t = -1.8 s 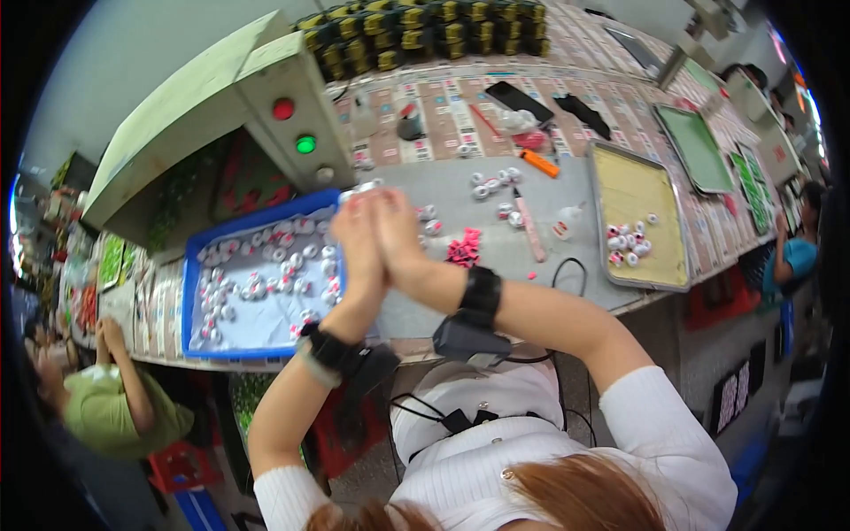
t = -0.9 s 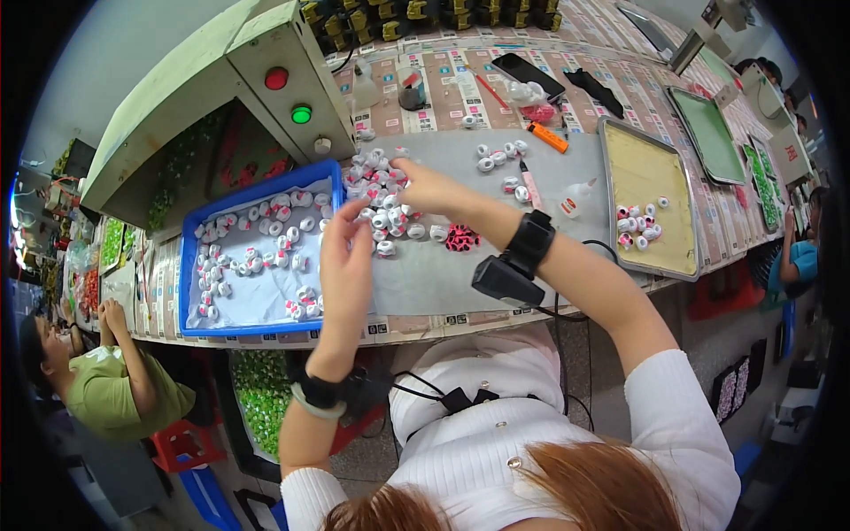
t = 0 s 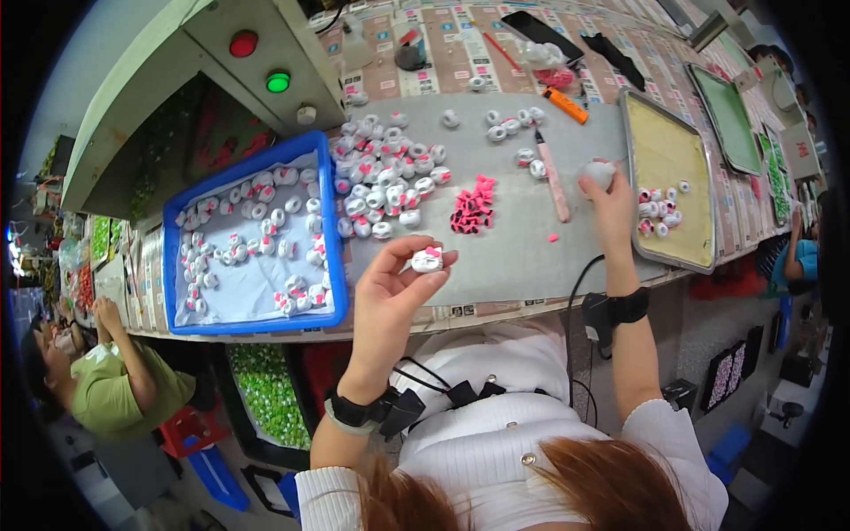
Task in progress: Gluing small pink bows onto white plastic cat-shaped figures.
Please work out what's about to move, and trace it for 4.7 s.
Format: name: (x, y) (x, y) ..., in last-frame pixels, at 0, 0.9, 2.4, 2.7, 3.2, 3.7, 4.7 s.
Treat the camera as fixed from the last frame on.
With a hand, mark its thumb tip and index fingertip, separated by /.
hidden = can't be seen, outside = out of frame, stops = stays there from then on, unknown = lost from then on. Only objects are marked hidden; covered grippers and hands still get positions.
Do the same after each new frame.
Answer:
translucent glue bottle: (598, 177) (559, 274) (547, 286) (551, 285) (582, 156) (575, 160) (575, 160)
white cat figure: (426, 260) (443, 275) (445, 275) (445, 274) (405, 269) (426, 273) (447, 273)
left hand: (441, 276)/(430, 239) (456, 291)/(441, 258) (453, 292)/(442, 258) (453, 291)/(440, 257) (415, 285)/(403, 259) (434, 285)/(425, 260) (456, 287)/(451, 261)
right hand: (584, 179)/(601, 158) (544, 296)/(573, 249) (528, 305)/(555, 266) (533, 302)/(557, 266) (585, 162)/(606, 144) (494, 230)/(489, 220) (508, 243)/(505, 236)

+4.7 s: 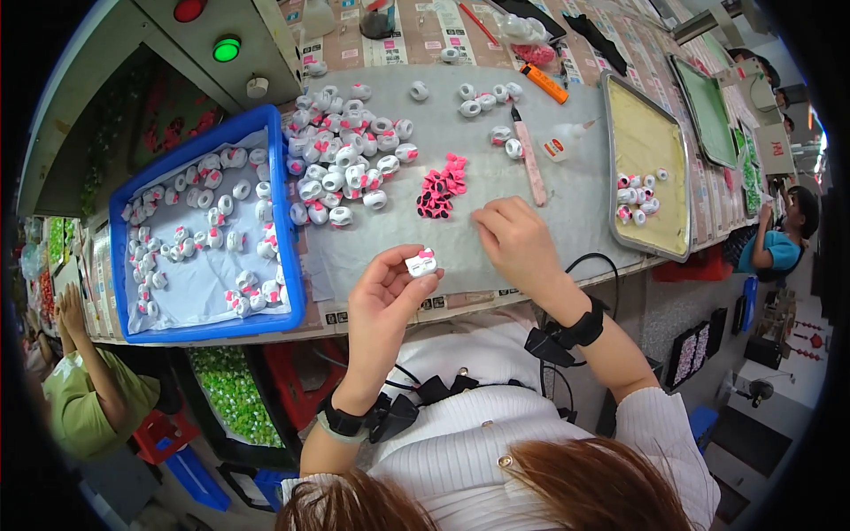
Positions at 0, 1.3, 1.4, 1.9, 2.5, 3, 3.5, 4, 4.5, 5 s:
translucent glue bottle: (562, 142) (562, 142) (562, 142) (562, 142) (562, 142) (562, 142) (562, 142) (562, 142) (559, 220) (536, 287)
white cat figure: (421, 263) (442, 274) (445, 272) (456, 287) (453, 275) (458, 277) (608, 191) hidden hidden hidden
left hand: (432, 278)/(425, 249) (452, 289)/(446, 255) (450, 291)/(445, 255) (454, 304)/(450, 271) (453, 298)/(444, 260) (452, 292)/(450, 261) (396, 237)/(396, 197) (374, 227)/(374, 199) (426, 272)/(418, 233) (432, 276)/(417, 238)
right hand: (485, 227)/(482, 219) (475, 289)/(458, 270) (477, 291)/(457, 273) (472, 295)/(466, 271) (469, 289)/(458, 262) (471, 291)/(468, 260) (604, 208)/(615, 192) (555, 162)/(580, 129) (554, 236)/(547, 199) (519, 314)/(553, 260)

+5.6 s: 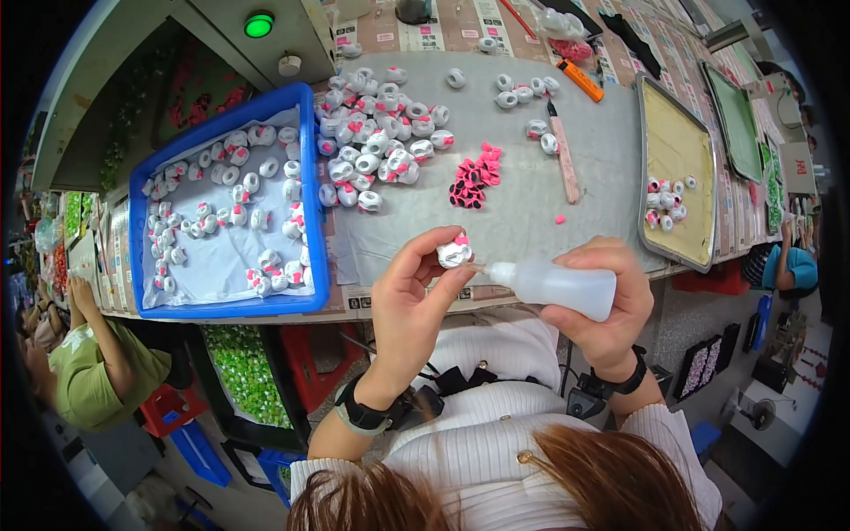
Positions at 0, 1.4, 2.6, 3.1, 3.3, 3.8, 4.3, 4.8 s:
translucent glue bottle: (558, 285) (607, 162) stops
white cat figure: (454, 251) (407, 242) (432, 247) (434, 247) (442, 252) (481, 270) (467, 265) (479, 268)
small pink and black bow: hidden hidden hidden (489, 223) (492, 225) (487, 238) (470, 266) hidden
left hand: (466, 272)/(456, 230) (422, 258)/(409, 224) (443, 264)/(433, 231) (445, 263)/(438, 231) (455, 269)/(450, 236) (488, 288)/(489, 250) (477, 279)/(472, 243) (475, 286)/(474, 249)
right hand: (536, 313)/(571, 261) (607, 170)/(629, 158) (478, 202)/(475, 192) (498, 238)/(496, 229) (503, 236)/(501, 225) (500, 252)/(496, 234) (500, 280)/(485, 266) (501, 280)/(490, 248)

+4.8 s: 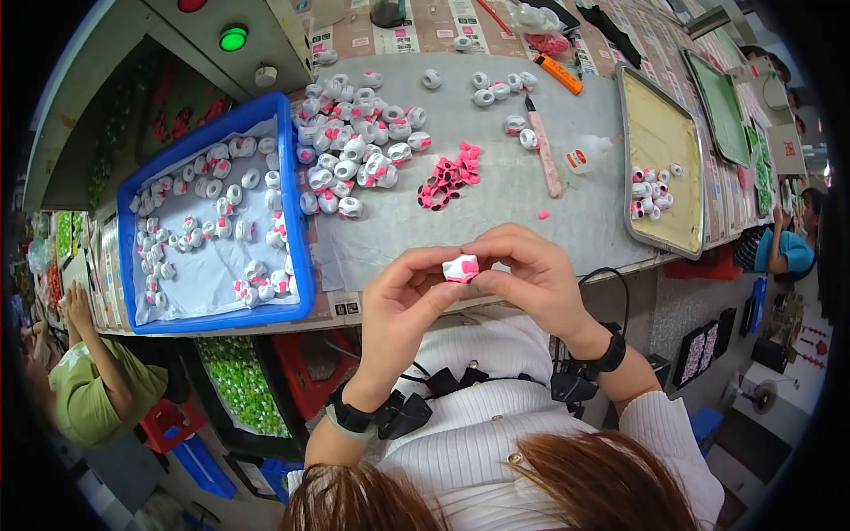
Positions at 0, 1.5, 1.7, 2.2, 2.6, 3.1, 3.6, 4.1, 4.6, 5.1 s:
translucent glue bottle: (586, 154) (586, 154) (586, 154) (586, 154) (586, 154) (597, 164) (558, 280) (540, 281) (555, 275) (554, 278)
white cat figure: (460, 268) (485, 267) (620, 186) hidden hidden hidden hidden hidden hidden hidden
white cat figure: hidden hidden hidden hidden (347, 240) (433, 250) (439, 252) stops
left hand: (456, 286)/(453, 249) (473, 278)/(475, 248) (371, 230)/(368, 195) (355, 227)/(353, 203) (350, 245)/(340, 214) (445, 268)/(434, 232) (455, 267)/(439, 232) stops
right hand: (483, 279)/(470, 247) (504, 278)/(506, 253) (618, 206)/(630, 192) (630, 198)/(625, 178) (648, 189)/(654, 168) (587, 183)/(583, 156) (536, 305)/(570, 253) (521, 308)/(552, 256) (534, 302)/(569, 252) (533, 304)/(566, 255)

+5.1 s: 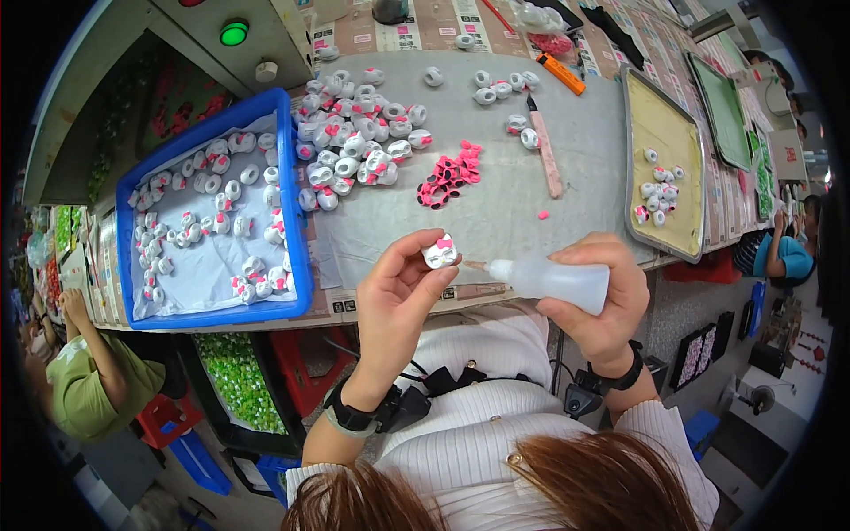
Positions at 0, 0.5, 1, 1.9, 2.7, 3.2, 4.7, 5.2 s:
translucent glue bottle: (554, 280) (562, 274) (604, 164) stops
white cat figure: (440, 251) (438, 248) (389, 245) (405, 247) (435, 250) (447, 257) (466, 272) (461, 195)
small pink and black bow: hidden hidden hidden (464, 226) (478, 219) (448, 260) hidden hidden
left hand: (451, 271)/(440, 232) (447, 269)/(437, 231) (401, 258)/(388, 228) (415, 264)/(406, 232) (443, 266)/(436, 234) (455, 271)/(447, 239) (462, 286)/(461, 249) (431, 207)/(429, 183)
right hand: (532, 305)/(567, 256) (548, 290)/(581, 247) (608, 168)/(632, 158) (483, 226)/(472, 218) (492, 235)/(485, 218) (482, 272)/(463, 256) (481, 286)/(480, 253) (600, 209)/(602, 192)

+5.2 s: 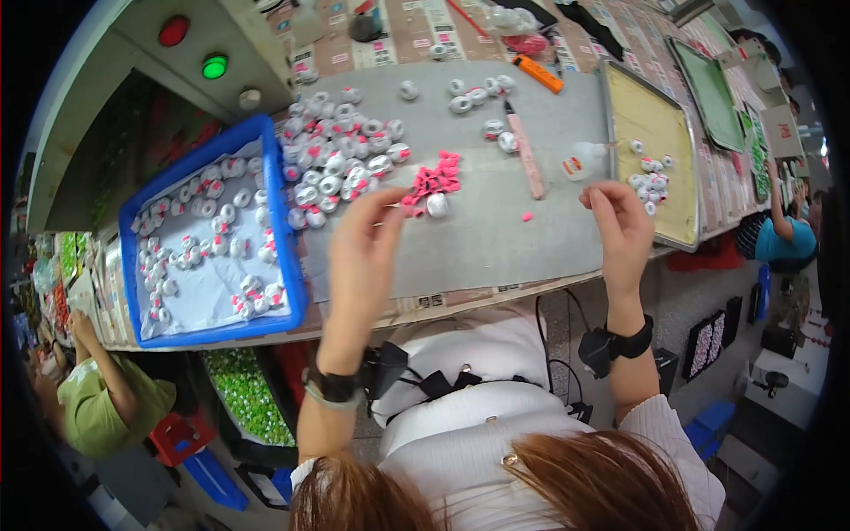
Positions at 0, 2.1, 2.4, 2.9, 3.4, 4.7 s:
translucent glue bottle: (584, 161) (535, 223) (516, 250) (528, 289) (518, 290) (586, 159)
white cat figure: hidden (375, 269) (394, 266) (414, 267) (416, 270) (376, 265)
left hand: (408, 219)/(405, 196) (401, 271)/(393, 253) (416, 280)/(402, 240) (431, 282)/(416, 246) (432, 285)/(419, 248) (392, 280)/(378, 248)
right hand: (579, 206)/(580, 189) (539, 234)/(531, 192) (507, 268)/(510, 232) (498, 321)/(534, 264) (490, 320)/(522, 266) (577, 169)/(597, 154)

